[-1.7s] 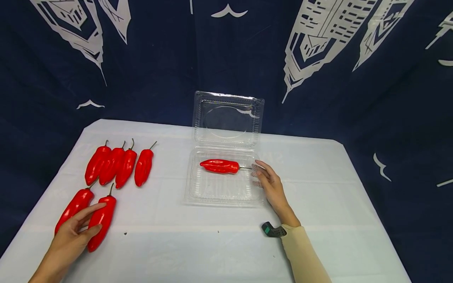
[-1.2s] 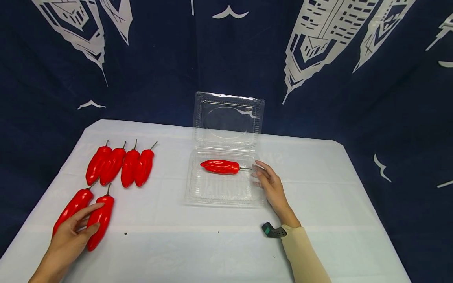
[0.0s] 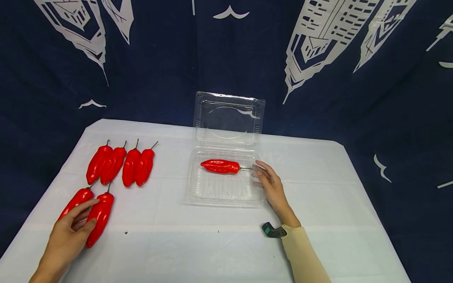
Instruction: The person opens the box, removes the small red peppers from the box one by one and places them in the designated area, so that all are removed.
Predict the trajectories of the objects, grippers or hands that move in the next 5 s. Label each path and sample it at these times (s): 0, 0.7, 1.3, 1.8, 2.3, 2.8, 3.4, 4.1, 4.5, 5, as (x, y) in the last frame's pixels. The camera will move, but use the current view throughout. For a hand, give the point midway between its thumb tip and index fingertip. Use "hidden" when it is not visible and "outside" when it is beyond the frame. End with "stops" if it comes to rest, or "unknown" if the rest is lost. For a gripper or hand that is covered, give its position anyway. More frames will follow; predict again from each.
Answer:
left hand: (101, 208) (105, 197) (125, 175) (136, 165) (153, 160) (177, 155) (204, 155) (219, 163) (223, 166) (225, 166)

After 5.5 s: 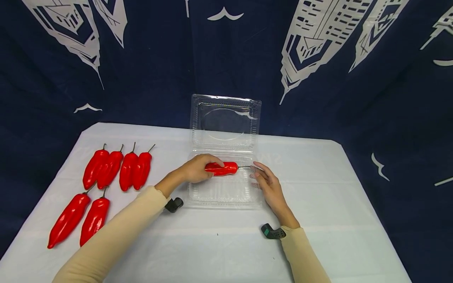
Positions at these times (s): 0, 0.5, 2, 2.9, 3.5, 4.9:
small red pepper: (219, 169) (219, 170) (220, 174) (219, 167) (202, 168) (127, 202)
left hand: (222, 170) (223, 174) (224, 178) (223, 173) (206, 174) (134, 206)

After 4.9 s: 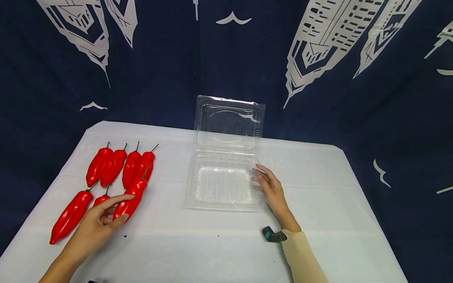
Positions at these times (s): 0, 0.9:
small red pepper: (130, 200) (120, 214)
left hand: (137, 205) (130, 221)

